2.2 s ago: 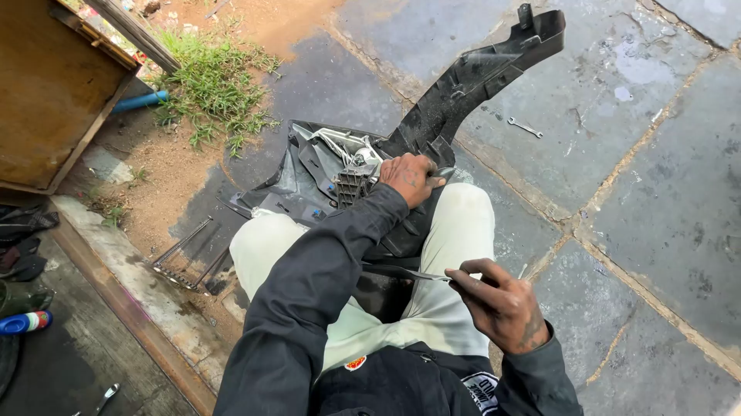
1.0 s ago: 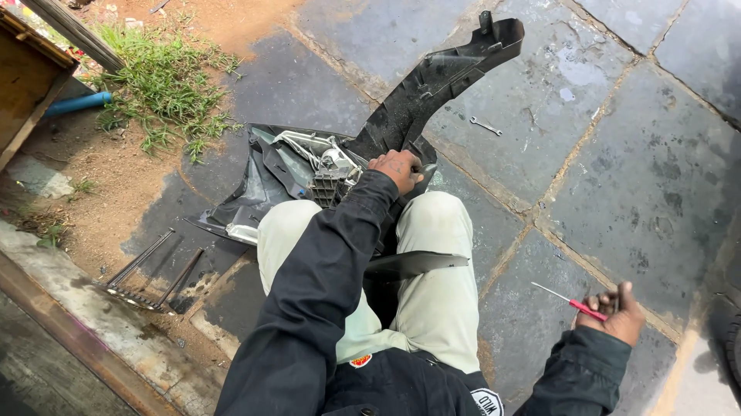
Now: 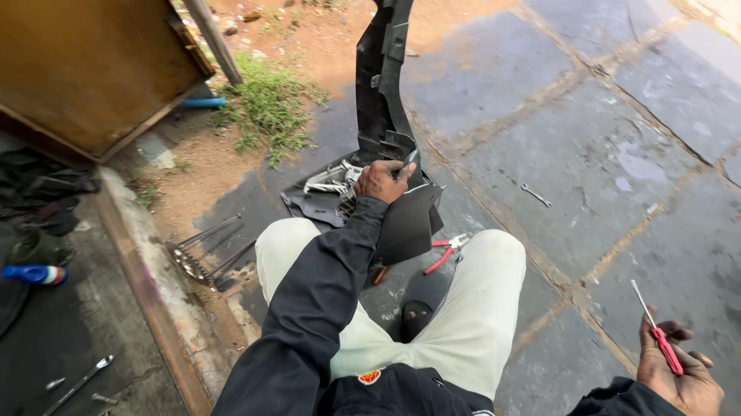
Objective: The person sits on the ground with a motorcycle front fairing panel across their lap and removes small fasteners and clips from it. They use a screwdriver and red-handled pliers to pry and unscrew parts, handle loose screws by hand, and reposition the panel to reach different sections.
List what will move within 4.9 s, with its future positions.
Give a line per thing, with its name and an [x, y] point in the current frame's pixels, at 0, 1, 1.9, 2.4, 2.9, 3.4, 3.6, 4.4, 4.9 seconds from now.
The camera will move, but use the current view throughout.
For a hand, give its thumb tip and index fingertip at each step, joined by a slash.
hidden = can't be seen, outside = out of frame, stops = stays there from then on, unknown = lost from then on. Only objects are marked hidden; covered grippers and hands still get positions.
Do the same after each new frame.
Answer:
black motorcycle fairing panel: [376, 176] [313, 239] [308, 229] [340, 219] [345, 213] [326, 219] [318, 220] [302, 234] [308, 231]
small red-handled screwdriver: [656, 330] [432, 249] [413, 250] [407, 244] [407, 242] [418, 253] [417, 258] [395, 245] [397, 245]
left hand: [415, 167]/[402, 166] [400, 289]/[341, 216] [357, 242]/[355, 228] [358, 254]/[355, 230] [362, 249]/[369, 228] [350, 233]/[352, 246] [395, 269]/[349, 206] [379, 241]/[369, 228] [384, 237]/[372, 232]
right hand: [678, 346]/[706, 352] [433, 250]/[430, 237] [394, 244]/[395, 230] [379, 240]/[388, 231] [379, 239]/[386, 227] [405, 250]/[399, 249] [428, 242]/[415, 245] [401, 256]/[391, 240] [407, 255]/[394, 240]

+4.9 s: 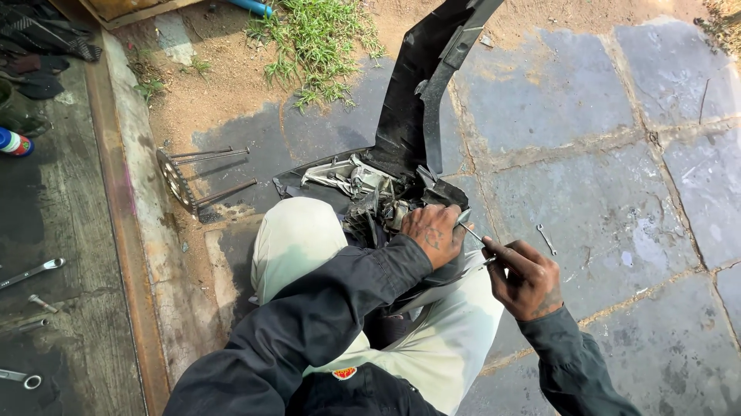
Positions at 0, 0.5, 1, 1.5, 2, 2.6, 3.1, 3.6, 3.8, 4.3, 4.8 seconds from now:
black motorcycle fairing panel: [388, 187] [388, 188] [389, 184] [400, 183] [404, 180] [401, 175] [409, 170] [413, 169] [416, 169] [414, 174] [409, 174]
right hand: [491, 258]/[486, 238] [494, 260]/[482, 235] [479, 245]/[485, 250] [487, 252]/[483, 241] [490, 251]/[492, 243] [491, 258]/[487, 239] [487, 258]/[482, 239] [489, 251]/[489, 242] stops

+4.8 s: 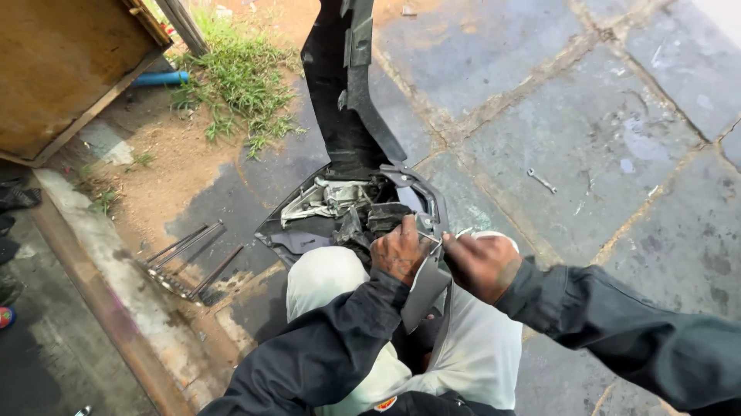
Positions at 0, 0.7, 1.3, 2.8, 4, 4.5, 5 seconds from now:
black motorcycle fairing panel: [359, 206] [359, 205] [342, 217] [355, 229] [349, 209] [358, 205] [360, 204]
small red-handled screwdriver: [441, 242] [422, 242] [455, 248] [470, 266] [445, 245] stops
left hand: [434, 237]/[412, 223] [419, 240]/[388, 230] [434, 245]/[414, 226] [441, 259]/[435, 223] [435, 243]/[418, 225] [420, 242]/[413, 225] [426, 243]/[419, 228]
right hand: [458, 251]/[456, 238] [437, 264]/[428, 240] [459, 260]/[463, 249] [477, 277]/[476, 258] [451, 256]/[444, 246] [459, 266]/[449, 251] [462, 263]/[453, 254]

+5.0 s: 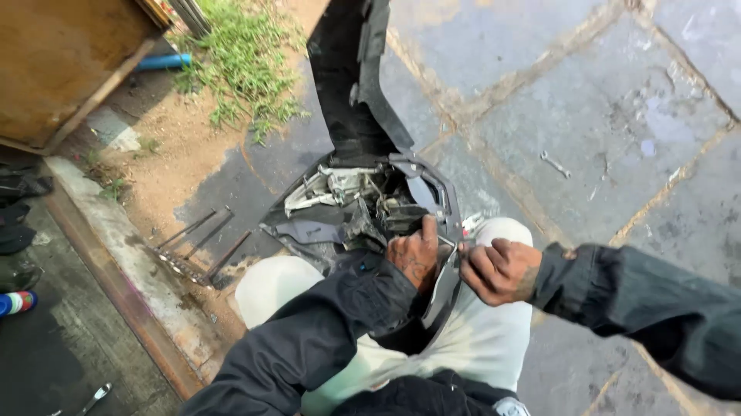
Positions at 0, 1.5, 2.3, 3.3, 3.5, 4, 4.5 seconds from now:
black motorcycle fairing panel: [368, 199] [366, 201] [365, 203] [353, 212] [347, 212] [350, 219] [350, 217]
left hand: [436, 240]/[429, 225] [441, 241]/[431, 220] [451, 238]/[436, 224] [441, 261]/[421, 253] [443, 258]/[425, 245] [439, 250]/[423, 225] [441, 251]/[422, 225]
right hand: [473, 263]/[463, 254] [476, 265]/[464, 250] [479, 257]/[484, 245] [477, 256]/[466, 246] [472, 259]/[466, 247] [465, 256]/[461, 247] [469, 254]/[455, 246]

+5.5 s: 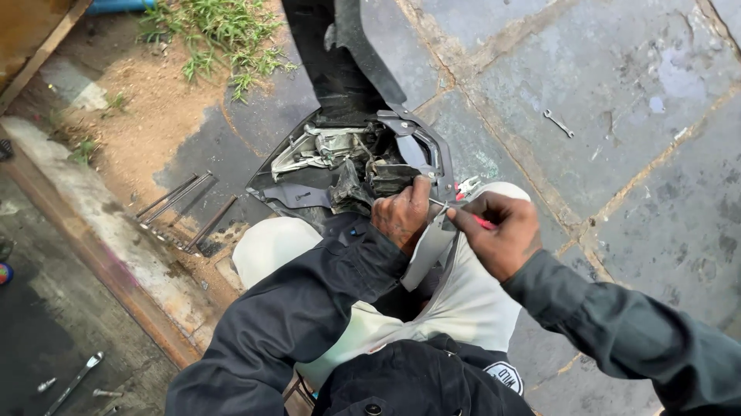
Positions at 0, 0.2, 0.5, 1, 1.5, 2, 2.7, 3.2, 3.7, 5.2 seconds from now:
black motorcycle fairing panel: [357, 159] [356, 156] [362, 158] [360, 169] [341, 165] [332, 165] [350, 173] [364, 142] [393, 135] [348, 129]
small red-handled screwdriver: [465, 215] [452, 216] [447, 217] [452, 218] [458, 219] [490, 253] [585, 224] [524, 260] [472, 290] [472, 290]
left hand: [437, 203]/[423, 188] [437, 204]/[419, 184] [414, 198]/[409, 183] [439, 208]/[434, 191] [446, 204]/[456, 182] [457, 218]/[470, 193] [438, 190]/[444, 166] [376, 68]/[380, 49] [411, 73]/[416, 53] [520, 211]/[521, 208]
right hand: [455, 218]/[462, 223] [460, 229]/[462, 219] [440, 216]/[448, 220] [457, 237]/[451, 220] [464, 229]/[466, 212] [488, 257]/[497, 240] [571, 219]/[576, 220] [534, 242]/[538, 238] [728, 122]/[725, 113] [448, 213]/[449, 221]

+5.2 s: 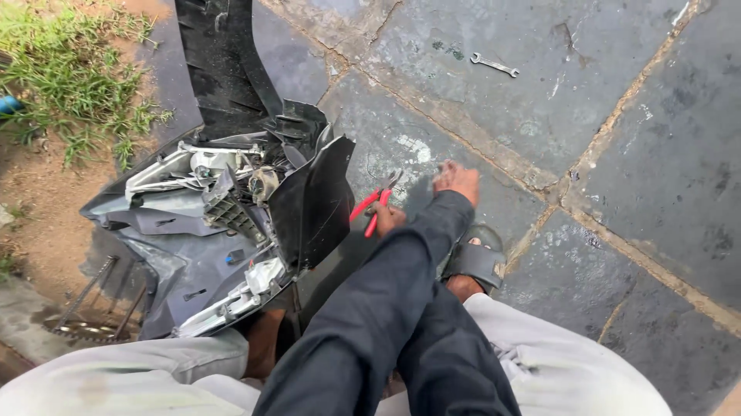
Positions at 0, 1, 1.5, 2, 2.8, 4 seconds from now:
red-handled pliers: [379, 201] [468, 130] [495, 173] [409, 225] [426, 219] [428, 241]
thin metal wire: hidden hidden hidden [297, 231] [381, 233] [409, 258]
right hand: [401, 203]/[411, 208] [453, 138]/[456, 133] [501, 264]/[479, 246] [406, 332]/[389, 282] [402, 315]/[410, 297] [408, 321]/[422, 297]

